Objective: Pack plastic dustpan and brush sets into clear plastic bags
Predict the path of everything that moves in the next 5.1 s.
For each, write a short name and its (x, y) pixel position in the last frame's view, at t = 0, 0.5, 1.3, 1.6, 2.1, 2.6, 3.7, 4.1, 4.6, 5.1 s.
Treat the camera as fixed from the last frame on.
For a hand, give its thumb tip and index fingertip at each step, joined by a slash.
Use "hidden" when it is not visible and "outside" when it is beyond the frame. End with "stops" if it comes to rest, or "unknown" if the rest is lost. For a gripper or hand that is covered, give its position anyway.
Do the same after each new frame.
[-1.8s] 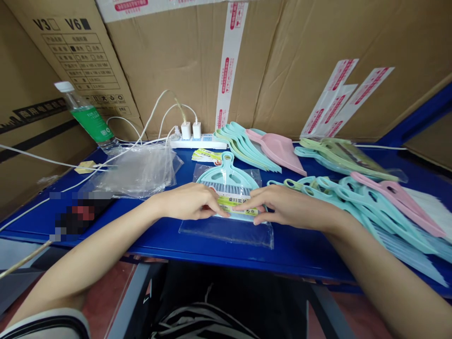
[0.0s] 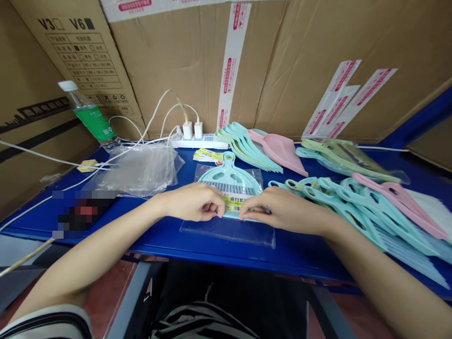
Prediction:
left hand: (211, 214)/(218, 222) (210, 214)/(218, 222) (211, 216)/(216, 221) (214, 215)/(216, 219) (211, 215)/(215, 217) (212, 219)/(212, 220) (204, 202)/(208, 212) (204, 194)/(203, 201) (205, 191)/(202, 198) (201, 187)/(209, 190)
right hand: (244, 215)/(244, 225) (244, 220)/(240, 215) (242, 223)/(240, 213) (239, 222)/(232, 206) (244, 221)/(235, 211) (247, 228)/(258, 226) (263, 211)/(260, 220) (252, 202)/(261, 209) (252, 197)/(260, 198) (259, 196)/(249, 194)

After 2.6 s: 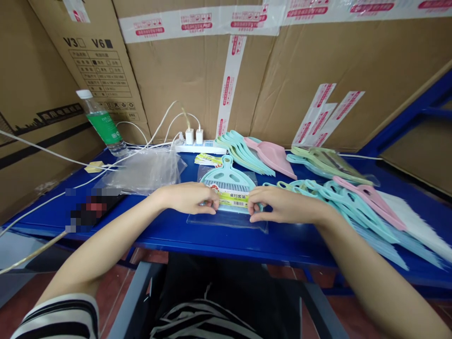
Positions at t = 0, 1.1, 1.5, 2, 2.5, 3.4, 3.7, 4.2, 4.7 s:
left hand: (214, 214)/(214, 215) (207, 199)/(210, 208) (207, 193)/(206, 199) (207, 190)/(205, 196) (204, 187)/(211, 189) (207, 190)/(219, 195) (199, 190)/(211, 197) (204, 189)/(197, 194) (213, 192)/(225, 195)
right hand: (245, 221)/(254, 220) (258, 206)/(256, 215) (249, 199)/(257, 205) (249, 195)/(256, 195) (255, 195)/(246, 193) (249, 196)/(234, 201) (256, 195)/(241, 203) (261, 195)/(256, 204) (241, 197)/(233, 199)

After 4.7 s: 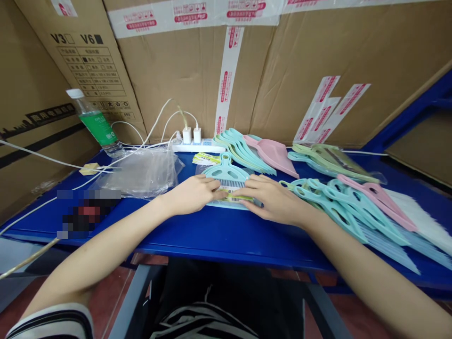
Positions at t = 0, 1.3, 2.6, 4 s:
bagged teal dustpan and brush set: (228, 184) (226, 188) (239, 179) (247, 169)
left hand: (212, 194)/(224, 196) (196, 191)/(193, 196) (215, 208)/(214, 211) (206, 165)/(202, 160)
right hand: (240, 199)/(232, 201) (247, 199)/(256, 201) (237, 188)/(230, 174) (252, 179)/(253, 145)

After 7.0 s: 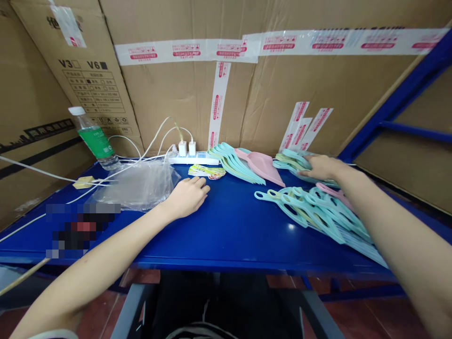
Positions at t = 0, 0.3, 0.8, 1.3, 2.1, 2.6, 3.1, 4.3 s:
bagged teal dustpan and brush set: (301, 160) (313, 168) stops
left hand: (204, 195)/(203, 195) (205, 198)/(202, 199) (204, 197)/(202, 198) (207, 197)/(198, 202) (206, 196)/(198, 199) (208, 197)/(195, 206) stops
right hand: (296, 167)/(298, 164) (274, 159)/(273, 155) (248, 173)/(254, 181) (241, 181)/(259, 190) (260, 175)/(246, 170) (251, 178)/(245, 181) (252, 178)/(245, 180) (250, 180)/(244, 187)

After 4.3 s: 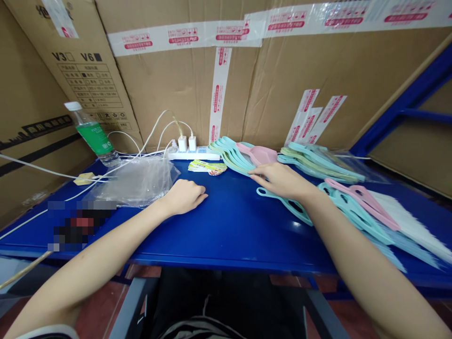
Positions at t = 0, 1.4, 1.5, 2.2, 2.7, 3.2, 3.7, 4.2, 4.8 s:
right hand: (251, 176)/(245, 183) (252, 177)/(244, 179) (251, 177)/(244, 179) (252, 178)/(244, 178) (251, 178)/(244, 180) (257, 179)/(245, 183) (256, 182)/(250, 187) (263, 197)/(257, 189) (296, 166)/(293, 171)

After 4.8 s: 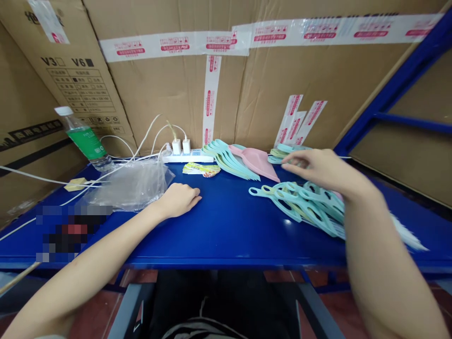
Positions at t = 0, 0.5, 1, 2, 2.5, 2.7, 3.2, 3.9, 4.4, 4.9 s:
pink dustpan: (257, 162) (262, 161) (253, 181) (233, 224) (227, 226) stops
pink brush with white bristles: (399, 229) (361, 197) (373, 187) (225, 190) (218, 204) (217, 205) (219, 211) stops
left hand: (197, 197)/(190, 202) (234, 164)/(236, 163) unknown
right hand: (282, 166)/(280, 171) (340, 194)/(353, 208) (344, 191)/(359, 200) (205, 199)/(214, 206) (206, 214)/(225, 219) (204, 217)/(225, 225) (202, 214)/(197, 189) (205, 209)/(194, 196) (206, 210)/(196, 194) (206, 210)/(195, 193)

